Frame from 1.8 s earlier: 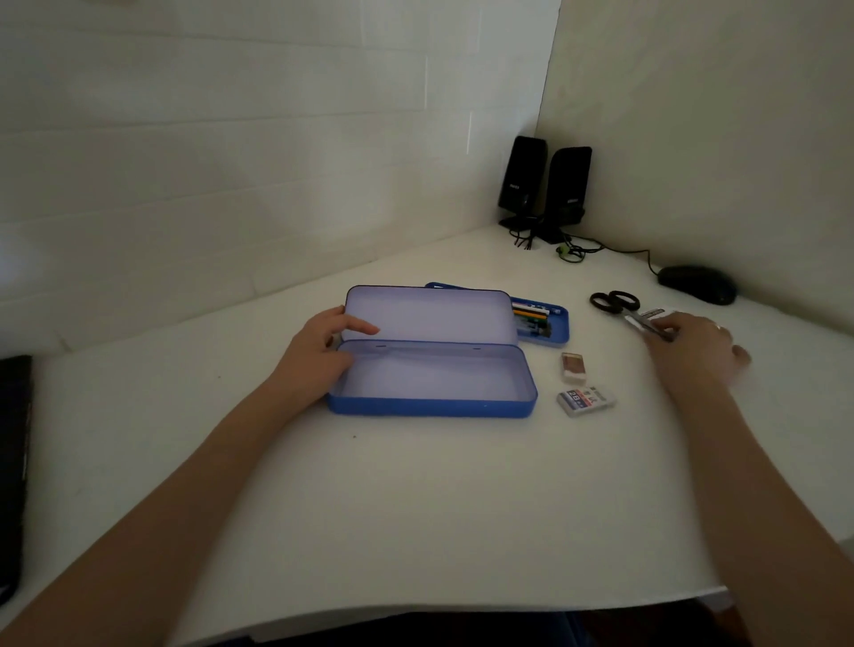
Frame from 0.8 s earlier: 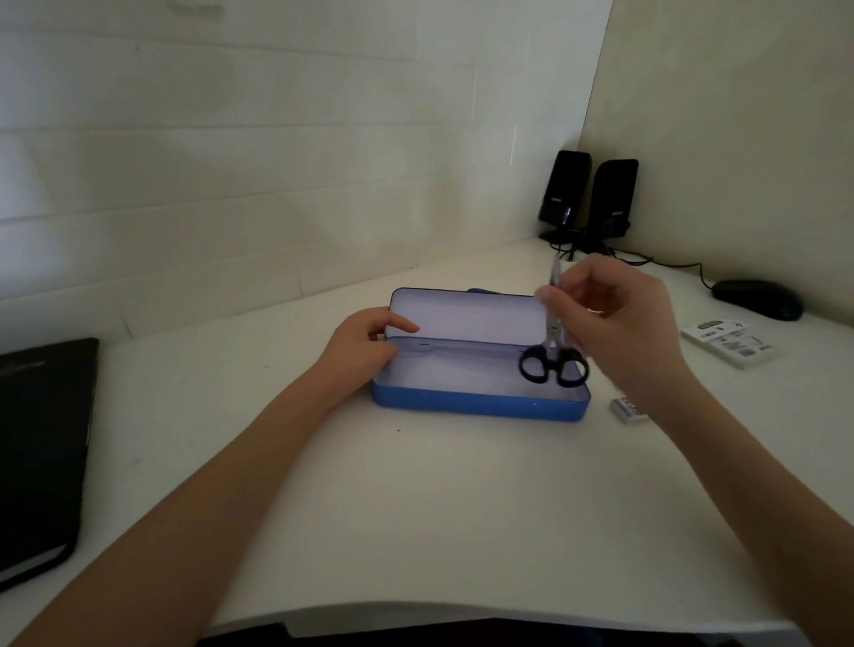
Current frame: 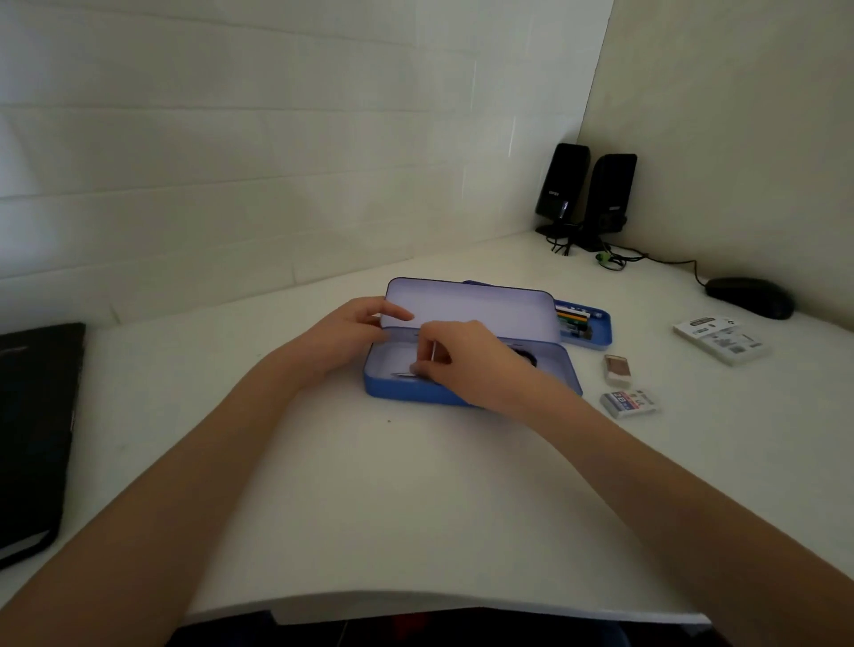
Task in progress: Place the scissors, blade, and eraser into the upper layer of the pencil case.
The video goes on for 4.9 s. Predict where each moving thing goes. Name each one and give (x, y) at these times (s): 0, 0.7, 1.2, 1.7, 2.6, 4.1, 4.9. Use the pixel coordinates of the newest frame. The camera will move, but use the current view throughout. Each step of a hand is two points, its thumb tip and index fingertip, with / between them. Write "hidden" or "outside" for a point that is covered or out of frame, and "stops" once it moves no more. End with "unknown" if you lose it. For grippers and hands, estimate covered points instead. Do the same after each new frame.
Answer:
black-handled scissors: (520, 359) (479, 381) (479, 381) (479, 381) (479, 381) (501, 377) (483, 379)
white blade pack with barcode: (721, 339) (721, 339) (691, 333) (545, 299) (429, 364) (430, 363) (410, 367)
left hand: (386, 333)/(412, 319) (374, 333)/(408, 323) (381, 343)/(406, 325) (392, 333)/(410, 324) (458, 375)/(472, 349) (412, 378)/(432, 317) (401, 344)/(429, 341)
right hand: (409, 362)/(424, 364) (583, 291)/(580, 294) (671, 330)/(700, 328) (525, 321)/(531, 277) (491, 342)/(483, 332) (509, 380)/(479, 360) (497, 382)/(474, 361)

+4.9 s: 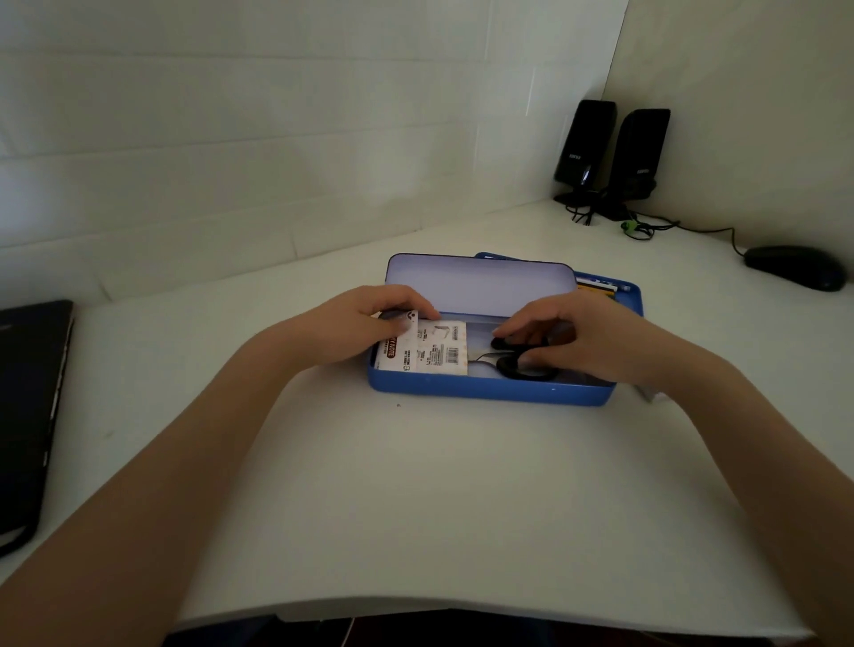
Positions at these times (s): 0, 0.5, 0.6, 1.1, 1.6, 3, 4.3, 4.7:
eraser in colorful printed sleeve: (650, 394) (650, 394) (650, 394) (660, 391) (582, 360) (588, 370) (587, 385) (587, 385)
small brown and white eraser: (649, 346) (649, 346) (649, 346) (649, 346) hidden hidden (571, 348) (563, 338)
left hand: (412, 320)/(442, 317) (418, 311)/(430, 309) (417, 315)/(430, 312) (424, 313)/(432, 317) (425, 319)/(431, 318) (423, 326)/(442, 317) (442, 345)/(447, 321) (442, 345)/(447, 321)
right hand: (518, 362)/(493, 339) (624, 288)/(628, 289) (627, 289)/(640, 296) (621, 393)/(665, 371) (564, 384)/(549, 361) (561, 338)/(552, 340) (539, 334)/(551, 329) (530, 359)/(520, 353)

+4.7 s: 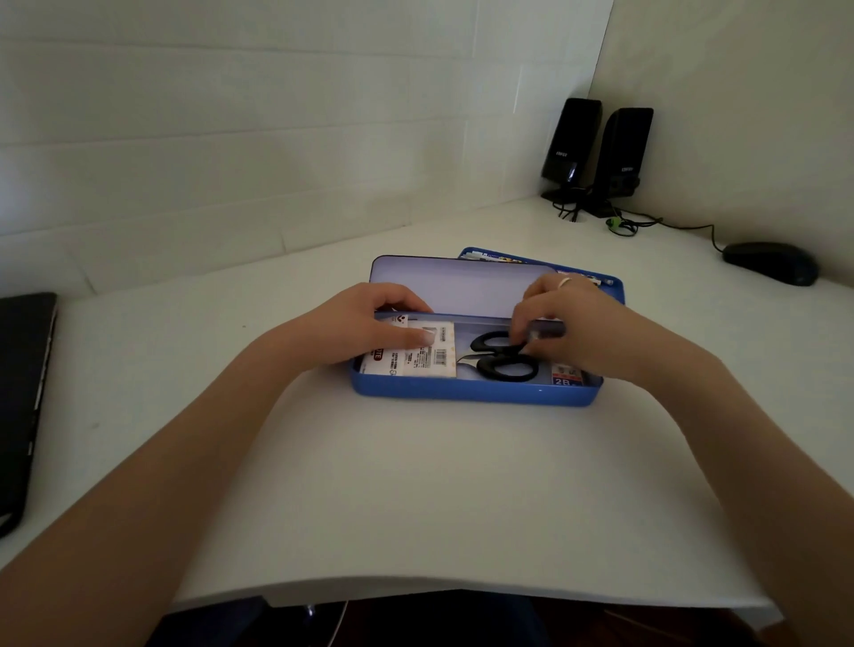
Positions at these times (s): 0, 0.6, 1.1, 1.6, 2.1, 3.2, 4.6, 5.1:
blue hinged pencil case: (475, 337) (474, 338) (474, 338) (473, 337) (474, 337) (473, 338) (473, 335) (453, 325)
white blade pack with barcode: (410, 351) (410, 350) (411, 349) (410, 350) (409, 351) (409, 352) (331, 332) (331, 332)
blue inner tray with pens: (554, 268) (554, 268) (554, 268) (554, 268) (554, 268) (554, 268) (554, 268) (578, 286)
left hand: (430, 335)/(434, 313) (437, 334)/(439, 312) (435, 334)/(438, 312) (433, 334)/(437, 313) (432, 336)/(440, 313) (434, 336)/(438, 313) (402, 303)/(380, 260) (384, 296)/(376, 253)
right hand: (515, 349)/(506, 343) (534, 367)/(550, 339) (539, 375)/(544, 341) (506, 350)/(509, 331) (519, 363)/(517, 349) (526, 338)/(529, 342) (584, 273)/(583, 256) (553, 301)/(582, 255)

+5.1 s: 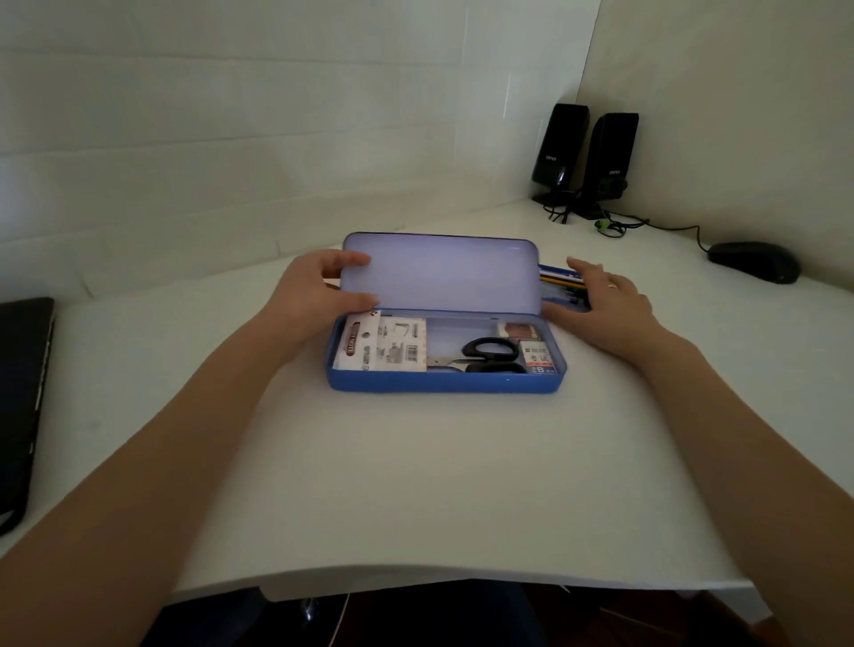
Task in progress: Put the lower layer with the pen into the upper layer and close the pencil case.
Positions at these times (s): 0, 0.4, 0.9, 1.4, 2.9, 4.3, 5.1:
blue hinged pencil case: (444, 326) (394, 318) (389, 316) (395, 313) (432, 320) stops
blue inner tray with pens: (558, 284) (537, 278) (517, 254) (429, 319) (435, 325) (428, 322) (430, 318)
left hand: (377, 298)/(369, 257) (324, 284)/(320, 256) (317, 279)/(312, 258) (318, 254)/(320, 261) (338, 289)/(359, 277) (352, 365)/(379, 303) (353, 375)/(372, 305)
right hand: (542, 301)/(570, 257) (545, 297)/(594, 250) (540, 281)/(581, 226) (473, 344)/(486, 272) (479, 351)/(480, 280) (494, 353)/(481, 274) (502, 342)/(491, 267)

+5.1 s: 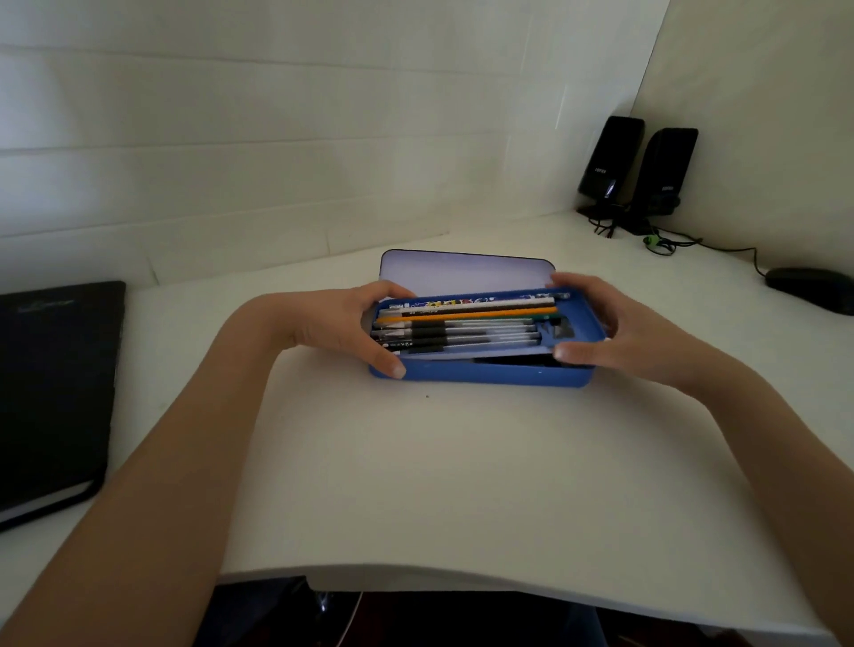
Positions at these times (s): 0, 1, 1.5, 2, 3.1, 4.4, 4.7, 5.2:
blue inner tray with pens: (483, 326) (483, 336) (487, 346) stops
clear pen with black grip: (456, 331) (456, 331) (456, 331) (478, 343) stops
left hand: (404, 376)/(420, 308) (403, 369)/(434, 301) (393, 331)/(405, 286) (399, 342)/(404, 341) (411, 357)/(410, 346) (412, 360)/(421, 351) (406, 361)/(415, 352) (406, 361)/(413, 350)
right hand: (555, 355)/(543, 278) (542, 348)/(521, 295) (558, 294)/(532, 308) (545, 367)/(539, 358) (541, 350)/(547, 362) (558, 347)/(558, 340) (549, 353)/(533, 340) (553, 332)/(533, 330)

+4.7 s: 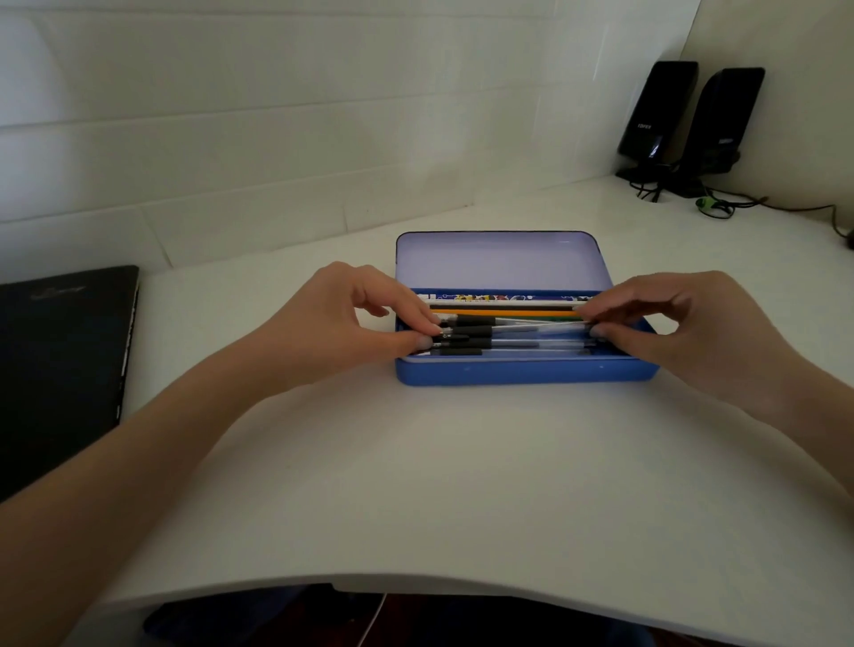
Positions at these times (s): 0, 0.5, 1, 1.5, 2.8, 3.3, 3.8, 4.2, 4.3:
left hand: (432, 343)/(442, 332) (432, 343)/(440, 331) (431, 344)/(437, 331) (429, 342)/(439, 331) (423, 339)/(439, 325) (423, 341)/(439, 321) (426, 339)/(440, 315) (422, 310)/(435, 310) (421, 312)/(432, 308)
right hand: (595, 331)/(578, 316) (601, 306)/(578, 305) (588, 324)/(584, 321) (592, 329)/(574, 318) (588, 316)/(583, 328) (598, 329)/(582, 329) (590, 321)/(560, 314) (597, 309)/(570, 291) (598, 306)/(567, 288)

